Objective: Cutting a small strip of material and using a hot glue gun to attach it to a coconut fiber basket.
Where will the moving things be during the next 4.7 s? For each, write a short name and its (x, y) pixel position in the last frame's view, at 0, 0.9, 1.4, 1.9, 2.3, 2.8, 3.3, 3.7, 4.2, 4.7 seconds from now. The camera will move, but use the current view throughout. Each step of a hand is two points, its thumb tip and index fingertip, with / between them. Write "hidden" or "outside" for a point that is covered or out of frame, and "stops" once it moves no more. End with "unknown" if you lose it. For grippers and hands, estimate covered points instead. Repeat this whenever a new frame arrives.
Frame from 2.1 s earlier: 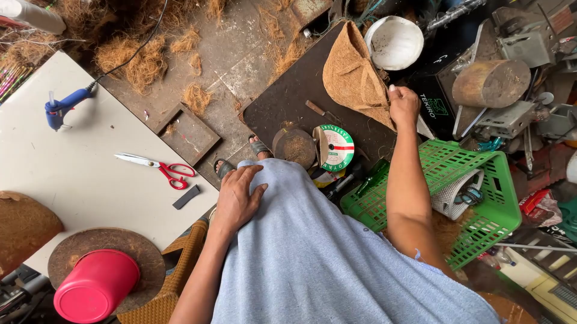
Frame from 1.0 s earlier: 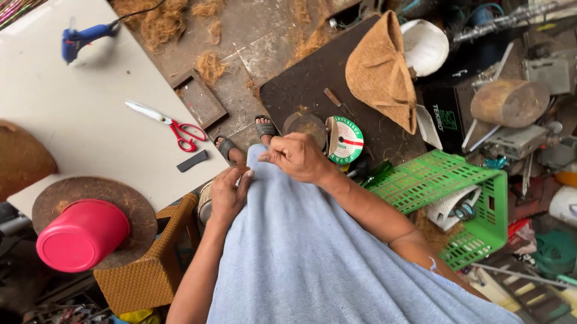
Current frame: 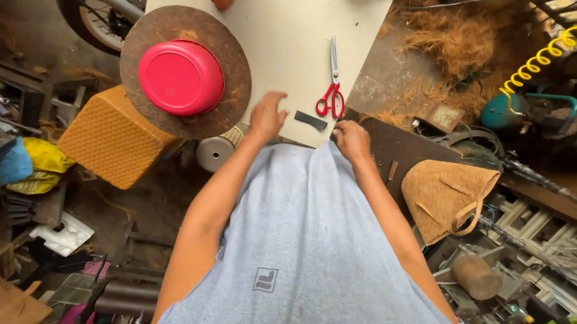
red-handled scissors: (334, 87) (334, 87) (334, 87) (345, 93) (343, 88) (332, 92) (272, 120) stops
black fastener strip: (311, 121) (323, 108) (332, 84) (312, 101) (308, 92) (307, 95) (322, 113) (321, 129) (323, 131) (317, 110)
left hand: (286, 112)/(286, 95) (313, 119)/(312, 115) (320, 94)/(317, 85) (315, 98)/(310, 92) (307, 96)/(307, 93) (300, 97)/(306, 95) (316, 104)/(321, 99) (314, 111)/(318, 110) (317, 117)/(317, 113) (313, 118)/(316, 116)
right hand: (334, 131)/(334, 127) (325, 111)/(324, 94) (341, 81)/(341, 78) (345, 115)/(350, 109) (343, 114)/(352, 106) (341, 111)/(350, 107) (322, 87)/(324, 77) (320, 110)/(321, 100) (316, 116)/(319, 113) (323, 111)/(320, 112)

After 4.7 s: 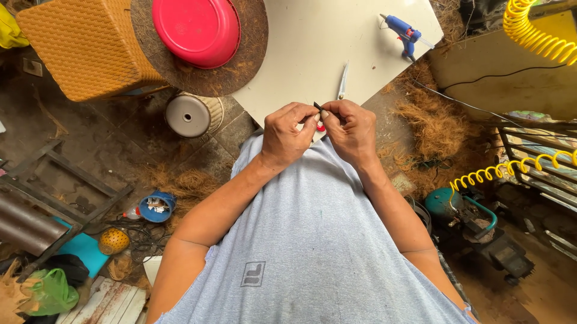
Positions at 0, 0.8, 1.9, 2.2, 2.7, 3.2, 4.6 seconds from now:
black fastener strip: (318, 108) (313, 106) (295, 112) (297, 118) (300, 116) (302, 120) (316, 120)
black fastener strip: hidden hidden (411, 114) (392, 121) (363, 131) (336, 141) (325, 134)
left hand: (314, 114)/(318, 113) (313, 104)/(309, 115) (279, 103)/(283, 110) (289, 110)/(285, 111) (293, 106)/(288, 96) (293, 109)/(288, 100) (309, 115)/(314, 103)
right hand: (324, 110)/(321, 111) (323, 110)/(318, 111) (442, 91)/(438, 101) (326, 166)/(331, 173) (331, 190)/(326, 170) (329, 143)/(324, 119) (322, 116)/(322, 126)

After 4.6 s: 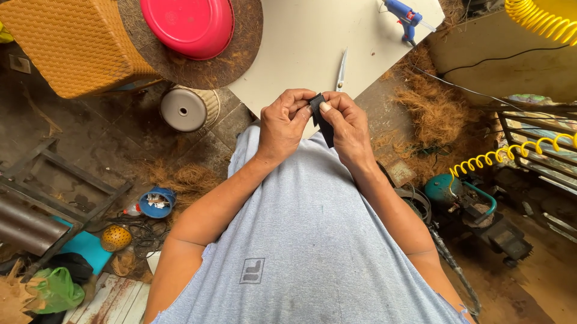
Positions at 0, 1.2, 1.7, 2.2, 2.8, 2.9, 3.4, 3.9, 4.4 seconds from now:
black fastener strip: (316, 111) (317, 119) (317, 126) (314, 121) (313, 123) (313, 123) (312, 122) (313, 118) (314, 112)
left hand: (308, 105)/(312, 92) (307, 109)/(306, 99) (304, 108)/(304, 100) (301, 104)/(298, 91) (309, 106)/(298, 86) (308, 105)/(297, 87) (304, 103)/(297, 86) (304, 105)/(295, 87) (299, 101)/(299, 90)
right hand: (321, 106)/(321, 117) (318, 108)/(320, 119) (315, 112)/(317, 119) (317, 119)/(319, 123) (315, 121)/(319, 123) (314, 121)/(318, 122) (313, 121)/(319, 118) (311, 120)/(316, 113) (318, 115)/(317, 114)

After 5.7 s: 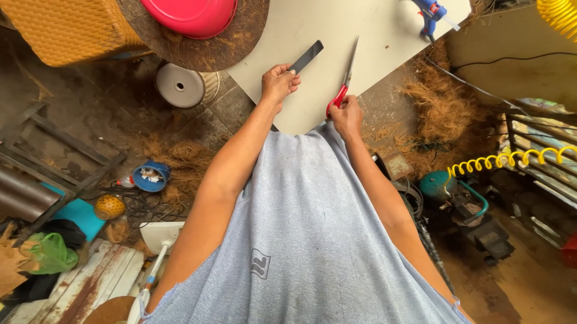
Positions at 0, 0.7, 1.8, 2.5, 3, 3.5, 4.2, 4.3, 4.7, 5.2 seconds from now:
red-handled scissors: (344, 87) (314, 105) (314, 107) (307, 103) (304, 104) (308, 94) (309, 85) (310, 86) (342, 103) (342, 103)
small black fastener piece: hidden hidden hidden hidden hidden (276, 75) (296, 77) (295, 73) (312, 80) (327, 93)
left hand: (293, 71)/(293, 67) (294, 71)/(295, 67) (293, 75)/(292, 68) (271, 87)/(269, 81) (285, 76)/(280, 71) (277, 77)/(272, 77) (291, 76)/(290, 74) (292, 75)/(290, 70) (309, 76)/(306, 73) (322, 90)/(324, 80)
right hand: (331, 107)/(340, 102) (320, 128)/(322, 124) (316, 126)/(321, 124) (312, 127)/(314, 120) (307, 127)/(311, 120) (310, 120)/(316, 111) (318, 112)/(321, 101) (318, 111)/(321, 101) (318, 85)/(323, 67) (332, 91)/(329, 85)

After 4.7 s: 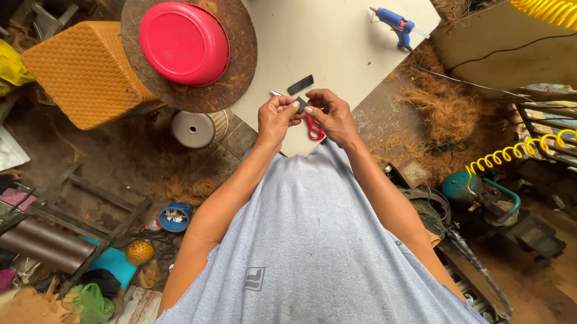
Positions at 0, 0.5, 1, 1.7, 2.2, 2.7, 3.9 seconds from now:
small black fastener piece: (300, 105) (315, 114) (317, 108) (336, 94) (322, 101) (310, 102) (352, 76)
blue hot glue gun: (396, 22) (396, 22) (396, 22) (396, 22) (396, 26) (392, 86) (417, 76)
left hand: (297, 103)/(295, 101) (310, 112)/(311, 104) (310, 109)/(311, 104) (328, 97)/(321, 85) (315, 106)/(307, 95) (298, 108)/(288, 91) (341, 86)/(320, 72)
right hand: (306, 109)/(308, 93) (319, 112)/(316, 108) (379, 89)/(381, 82) (379, 85)/(378, 83) (394, 40)/(402, 27) (381, 102)/(375, 95) (412, 98)/(413, 62)

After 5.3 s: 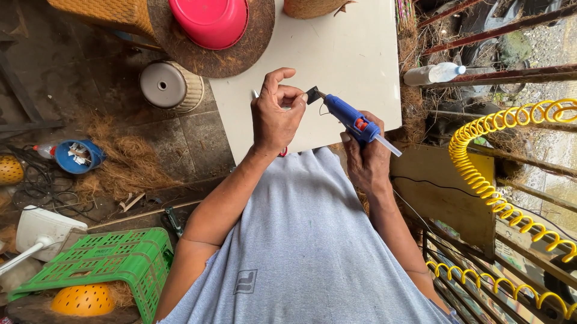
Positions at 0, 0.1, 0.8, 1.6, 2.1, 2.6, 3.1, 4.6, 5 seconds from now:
right hand: (347, 133)/(360, 112) (346, 133)/(359, 112) (346, 136)/(359, 117) (339, 139)/(345, 129) (338, 141)/(347, 125) (337, 145)/(346, 129) (338, 145)/(347, 129) (345, 134)/(356, 117) (345, 136)/(357, 119)

